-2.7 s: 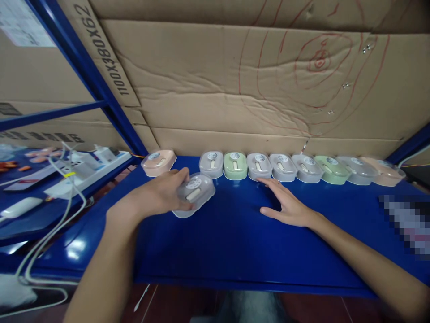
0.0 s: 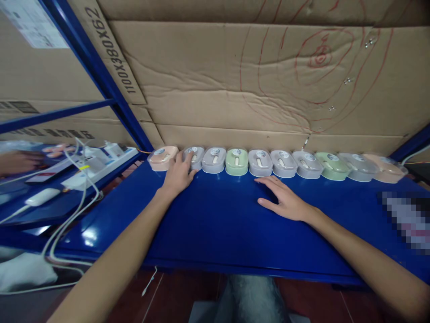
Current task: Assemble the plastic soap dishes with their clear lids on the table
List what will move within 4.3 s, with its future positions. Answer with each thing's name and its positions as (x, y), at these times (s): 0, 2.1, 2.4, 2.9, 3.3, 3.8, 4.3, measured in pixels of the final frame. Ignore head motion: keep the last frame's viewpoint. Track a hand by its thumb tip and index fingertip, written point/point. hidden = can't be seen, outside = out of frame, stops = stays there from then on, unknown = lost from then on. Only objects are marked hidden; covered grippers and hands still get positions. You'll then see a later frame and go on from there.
pink soap dish: (163, 159) (194, 192) (251, 203) (258, 192) stops
clear lid with round sticker: (163, 154) (194, 188) (251, 199) (258, 188) (258, 190) (294, 181) (302, 192)
left hand: (195, 168)/(193, 151) (192, 203)/(193, 181) (235, 219)/(253, 190) (261, 218)/(263, 179) (256, 212)/(262, 175) (256, 216)/(256, 167) (256, 216)/(256, 172)
right hand: (258, 202)/(252, 181) (256, 203)/(252, 182) (257, 215)/(254, 178) (257, 210)/(256, 176) (258, 207)/(258, 180) (293, 193)/(291, 169) (303, 206)/(299, 180)

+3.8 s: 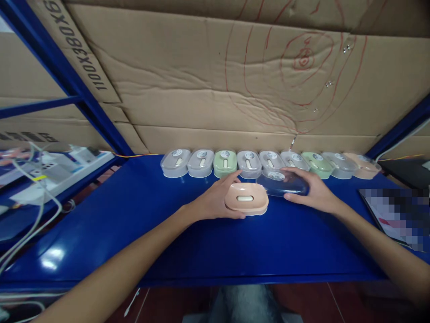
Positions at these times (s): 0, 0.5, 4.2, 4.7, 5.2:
clear lid with round sticker: (283, 183) (290, 193) stops
left hand: (246, 220)/(245, 169) (246, 220)/(245, 174) (241, 218)/(247, 183) stops
right hand: (282, 194)/(280, 170) (291, 206)/(287, 180) unknown

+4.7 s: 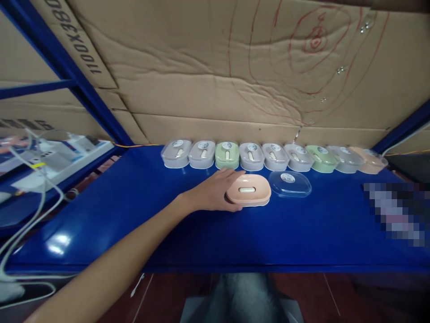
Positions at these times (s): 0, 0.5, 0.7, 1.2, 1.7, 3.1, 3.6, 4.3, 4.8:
clear lid with round sticker: (290, 184) (290, 184) (290, 184) (290, 184) (290, 184) (290, 184) (290, 184) (284, 182) (260, 185)
left hand: (242, 210)/(248, 174) (241, 212)/(249, 173) (239, 211)/(249, 174) (240, 209)/(248, 174) (241, 209)/(246, 167) (239, 209)/(243, 160) (240, 208)/(247, 175) (234, 204)/(243, 175) (245, 209)/(248, 169)

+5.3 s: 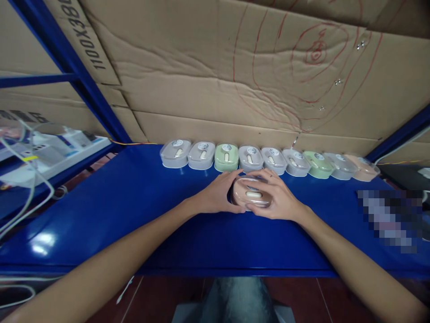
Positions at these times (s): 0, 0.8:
pink soap dish: (251, 195) (238, 194)
clear lid with round sticker: (253, 190) (238, 192)
left hand: (246, 213)/(246, 171) (233, 213)/(237, 183)
right hand: (248, 205)/(240, 183) (260, 183)/(256, 173)

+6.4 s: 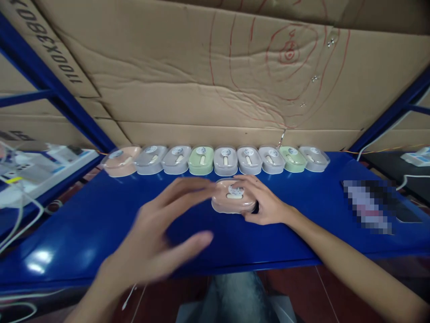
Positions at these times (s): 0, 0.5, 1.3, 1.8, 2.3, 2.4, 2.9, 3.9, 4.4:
pink slotted soap dish tray: (234, 197) (236, 196) (232, 194) (233, 195) (231, 195) (232, 195) (242, 176) (236, 184) (233, 188)
clear lid with round sticker: (234, 193) (237, 190) (278, 189) (281, 193) stops
cream soap dish base: hidden hidden (234, 209) (234, 209) (232, 205) (232, 203) (230, 198) (234, 202) (229, 204)
right hand: (245, 213)/(232, 190) (240, 208)/(238, 183) (277, 201)/(280, 180) (240, 210)/(234, 182) (229, 213)/(226, 183) (228, 211)/(227, 181) (242, 184)/(241, 171) unknown

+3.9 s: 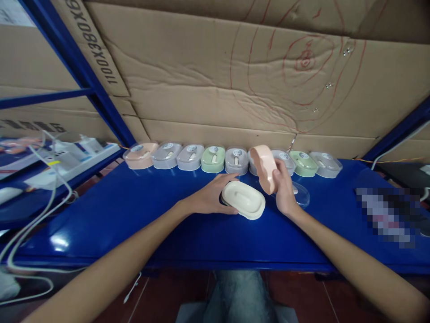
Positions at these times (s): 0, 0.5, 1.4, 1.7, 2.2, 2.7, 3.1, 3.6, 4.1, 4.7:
pink slotted soap dish tray: (247, 181) (244, 185) (240, 192) (239, 192) (240, 193) (240, 193) (240, 193) (242, 194) stops
clear lid with round sticker: (299, 194) (299, 194) (299, 194) (299, 194) (299, 194) (299, 194) (299, 194) (299, 194) (285, 190) (245, 190)
cream soap dish base: (243, 199) (239, 202) (240, 203) (240, 204) (240, 205) (241, 206) (240, 207) (244, 208) stops
left hand: (239, 216)/(243, 175) (240, 210)/(238, 165) (239, 212)/(243, 178) (239, 212)/(240, 180) (239, 214)/(241, 179) (239, 214)/(241, 175) (238, 215)/(242, 179) (236, 214)/(241, 177) (238, 211)/(240, 175) (240, 214)/(238, 168)

